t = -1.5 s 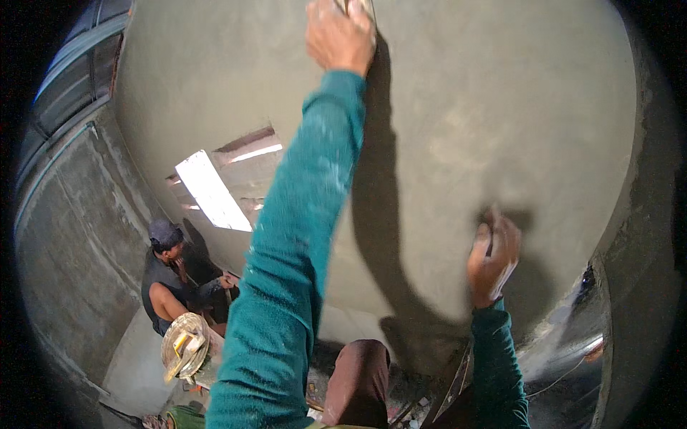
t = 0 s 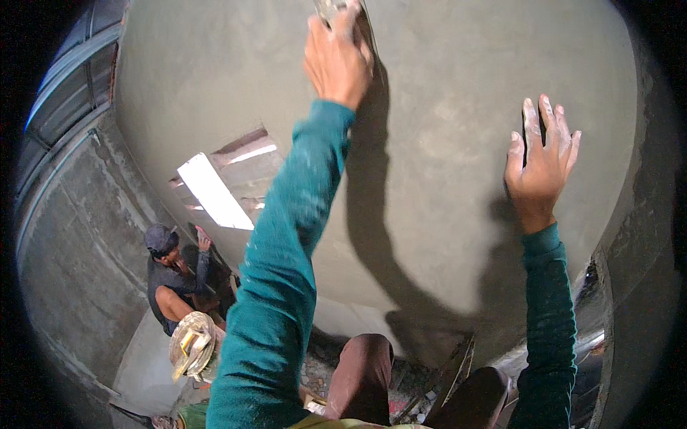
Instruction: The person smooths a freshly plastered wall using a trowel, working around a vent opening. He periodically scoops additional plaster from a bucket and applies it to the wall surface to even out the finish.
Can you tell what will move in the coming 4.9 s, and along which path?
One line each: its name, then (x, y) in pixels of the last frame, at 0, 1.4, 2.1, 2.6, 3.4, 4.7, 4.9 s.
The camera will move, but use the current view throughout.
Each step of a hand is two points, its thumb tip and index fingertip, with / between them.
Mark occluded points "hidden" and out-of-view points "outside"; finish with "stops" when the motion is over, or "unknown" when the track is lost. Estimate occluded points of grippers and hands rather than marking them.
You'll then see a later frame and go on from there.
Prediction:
rectangular steel plastering trowel: (343, 19) (351, 23) (320, 34) (373, 27) (356, 78) outside hidden
left hand: (354, 42)/(351, 4) (355, 22)/(338, 6) (332, 44)/(325, 18) (384, 66)/(388, 25) (370, 96)/(367, 65) outside unknown
right hand: (521, 139)/(529, 101) (513, 145)/(525, 109) (517, 149)/(530, 114) (521, 152)/(530, 116) (527, 154)/(534, 118) outside outside

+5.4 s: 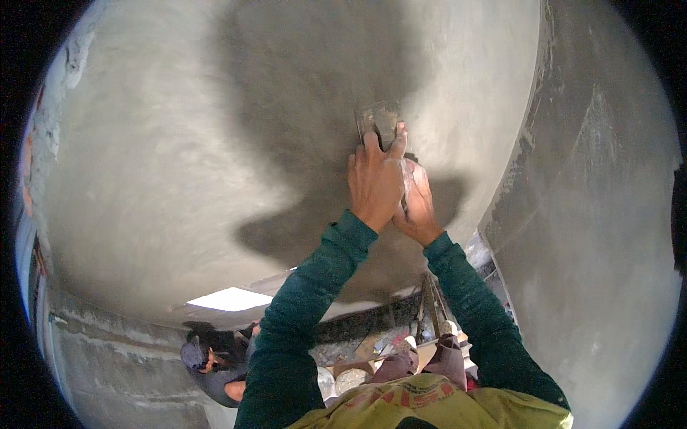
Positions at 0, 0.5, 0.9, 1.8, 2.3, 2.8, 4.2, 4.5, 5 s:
rectangular steel plastering trowel: (382, 137) (442, 103) (435, 100) (418, 172) (430, 100) (409, 129) outside outside outside
left hand: (393, 159)/(399, 125) (283, 121)/(291, 95) (287, 110)/(286, 84) (272, 110)/(268, 82) (274, 110)/(267, 83) (270, 110)/(262, 85) (286, 123)/(269, 100) (288, 120)/(269, 97) (291, 116)/(266, 95)
right hand: (391, 192)/(401, 155) (435, 106)/(453, 107) (422, 113)/(444, 106) (399, 170)/(410, 165) (419, 126)/(433, 123) (399, 118)/(416, 111) outside outside outside

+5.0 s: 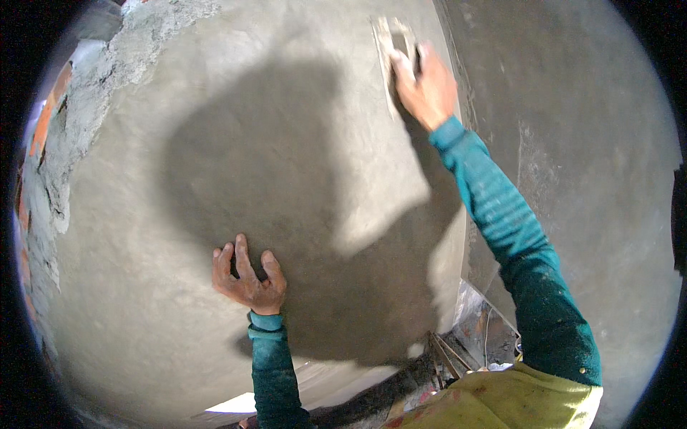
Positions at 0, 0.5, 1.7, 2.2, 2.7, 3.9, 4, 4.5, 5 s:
rectangular steel plastering trowel: (398, 62) (388, 130) (437, 153) (434, 105) (433, 188) (439, 226) (433, 197) (433, 143) (438, 171)
left hand: (267, 252)/(241, 237) (265, 252)/(234, 239) (300, 243)/(247, 230) (305, 239)/(256, 228) (295, 243)/(245, 232) (300, 232)/(247, 222) (301, 233)/(247, 223) (301, 242)/(249, 232) (298, 234)/(248, 225)
right hand: (388, 70)/(405, 64) (396, 128)/(411, 119) (433, 154)/(445, 140) (431, 108)/(444, 97) (428, 189)/(440, 179) (435, 222)/(443, 213) (433, 196)/(442, 190) (432, 162)/(444, 152) (436, 189)/(444, 187)

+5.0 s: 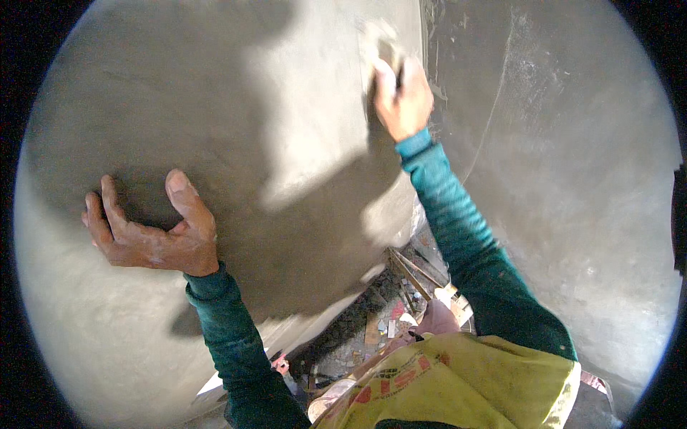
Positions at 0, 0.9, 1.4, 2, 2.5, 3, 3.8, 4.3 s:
rectangular steel plastering trowel: (384, 58) (372, 205) (455, 277) (451, 288) (446, 285) (436, 290) (394, 285) (389, 269)
left hand: (176, 165)/(106, 176) (150, 218)/(96, 235) unknown
right hand: (381, 80)/(393, 78) (366, 201)/(377, 200) (452, 290)/(452, 286) (446, 276)/(442, 278) (447, 281)/(445, 283) (434, 297)/(433, 294) (398, 283)/(391, 286) (393, 269)/(386, 269)

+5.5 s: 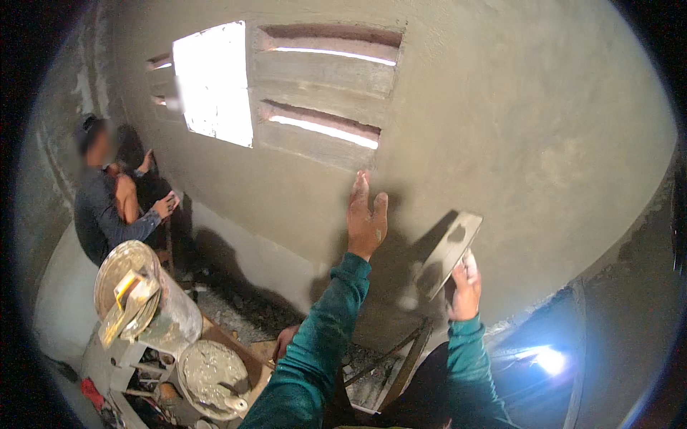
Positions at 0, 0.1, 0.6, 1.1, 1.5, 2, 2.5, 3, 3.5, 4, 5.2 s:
rectangular steel plastering trowel: (450, 254) (450, 231) (435, 70) (436, 69) (436, 72) (431, 71) (430, 73) (430, 71) (425, 82) (439, 70) (415, 120)
left hand: (382, 196)/(363, 173) (380, 196)/(363, 173) (367, 202)/(363, 182) (365, 203)/(362, 182) (366, 202)/(361, 183) (366, 202)/(360, 184) (365, 202)/(354, 182) (366, 205)/(364, 185) (368, 203)/(363, 183) (363, 201)/(358, 181) (361, 203)/(355, 183)
right hand: (457, 263)/(456, 243) (458, 238)/(462, 219) (439, 66)/(455, 63) (438, 64)/(452, 62) (442, 66)/(449, 66) (436, 68)/(441, 66) (433, 71)/(448, 68) (434, 68)/(438, 68) (422, 80)/(440, 75) (440, 65)/(454, 64) (419, 104)/(439, 99)

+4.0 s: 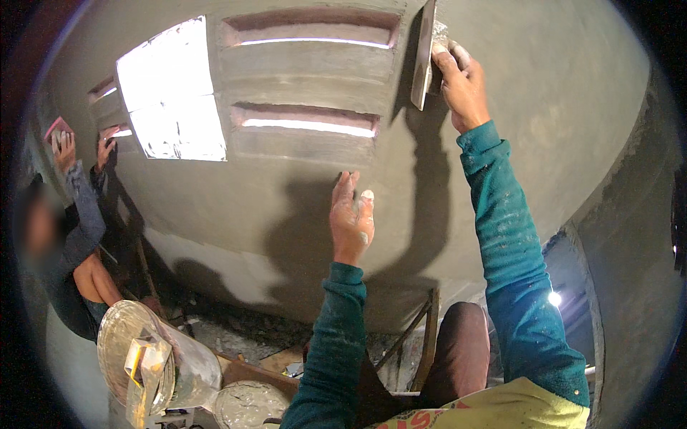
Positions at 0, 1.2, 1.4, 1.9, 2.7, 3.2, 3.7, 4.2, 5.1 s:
rectangular steel plastering trowel: (427, 51) (409, 104) (423, 64) (424, 56) (416, 70) (413, 102) (423, 51) stops
right hand: (434, 48)/(438, 44) (416, 88)/(427, 80) (432, 64)/(436, 58) (434, 51)/(438, 46) (424, 64)/(430, 59) (421, 93)/(427, 84) (434, 49)/(440, 44) (430, 49)/(432, 44) (433, 48)/(440, 43)

